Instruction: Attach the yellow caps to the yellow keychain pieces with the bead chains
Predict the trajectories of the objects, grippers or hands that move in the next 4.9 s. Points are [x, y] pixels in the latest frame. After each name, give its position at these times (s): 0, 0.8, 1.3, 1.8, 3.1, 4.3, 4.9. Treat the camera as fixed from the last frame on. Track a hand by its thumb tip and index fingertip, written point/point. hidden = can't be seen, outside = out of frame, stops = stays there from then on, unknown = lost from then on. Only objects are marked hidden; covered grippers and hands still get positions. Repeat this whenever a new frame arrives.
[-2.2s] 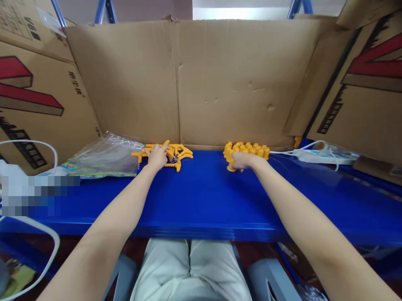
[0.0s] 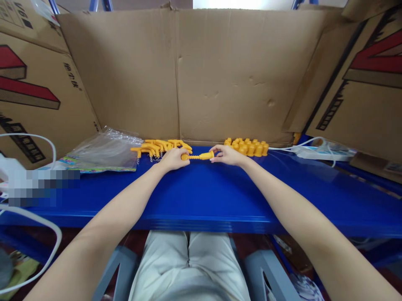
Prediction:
right hand: [210, 160]/[209, 154] [209, 152]/[208, 154] [210, 148]/[211, 156] [209, 155]/[210, 153] [210, 157]/[210, 154] [209, 145]/[212, 159] [210, 148]/[212, 158]

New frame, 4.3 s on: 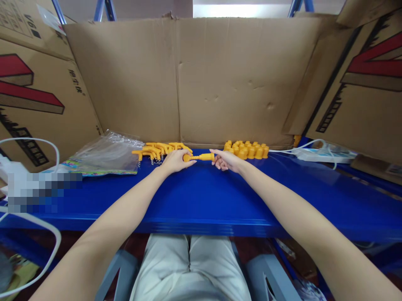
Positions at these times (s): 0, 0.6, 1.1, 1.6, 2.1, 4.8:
yellow T-handle piece with metal spiral: [190, 158] [191, 157] [192, 157] [213, 150] [218, 149] [218, 149]
yellow plastic cap: [207, 157] [207, 157] [208, 156] [224, 149] [228, 150] [228, 150]
left hand: [195, 161]/[191, 156] [194, 162]/[191, 154] [195, 162]/[192, 154] [193, 160]/[192, 147] [192, 160]/[193, 151] [180, 146]/[179, 137]
right hand: [209, 148]/[212, 162] [210, 151]/[213, 160] [210, 150]/[213, 160] [218, 149]/[222, 156] [216, 163]/[213, 163] [210, 164]/[210, 162]

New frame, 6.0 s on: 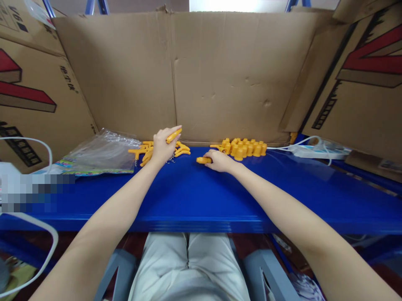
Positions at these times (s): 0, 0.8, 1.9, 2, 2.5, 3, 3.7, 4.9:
yellow T-handle piece with metal spiral: [173, 139] [172, 137] [172, 135] [174, 135] [182, 137] [184, 137] [171, 137] [173, 142]
yellow plastic cap: [203, 161] [202, 159] [195, 162] [192, 165] [185, 170] [182, 170] [187, 167] [201, 160]
left hand: [180, 134]/[181, 127] [179, 132]/[177, 124] [176, 130]/[178, 131] [178, 130]/[181, 130] [188, 137]/[189, 136] [191, 137]/[190, 135] [180, 135]/[177, 138] [181, 139]/[179, 141]
right hand: [206, 164]/[203, 160] [205, 163]/[202, 159] [198, 165]/[194, 161] [195, 168]/[190, 164] [188, 173]/[182, 168] [184, 173]/[179, 168] [188, 171]/[185, 168] [202, 162]/[200, 163]

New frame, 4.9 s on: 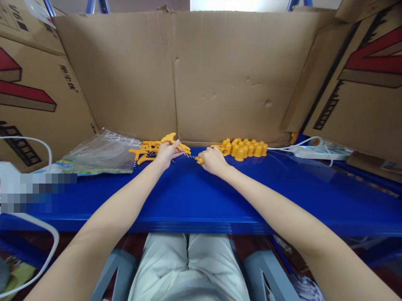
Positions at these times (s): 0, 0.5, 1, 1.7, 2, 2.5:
yellow T-handle piece with metal spiral: [173, 142] [175, 144] [176, 150] stops
left hand: [181, 139]/[179, 141] [182, 141]/[182, 144] [180, 144]/[185, 147] [178, 147]/[179, 150] stops
right hand: [203, 162]/[201, 163] [201, 157]/[199, 160] [202, 153]/[201, 156] [204, 157]/[202, 156] [207, 159]/[204, 159] [203, 159]/[204, 158]

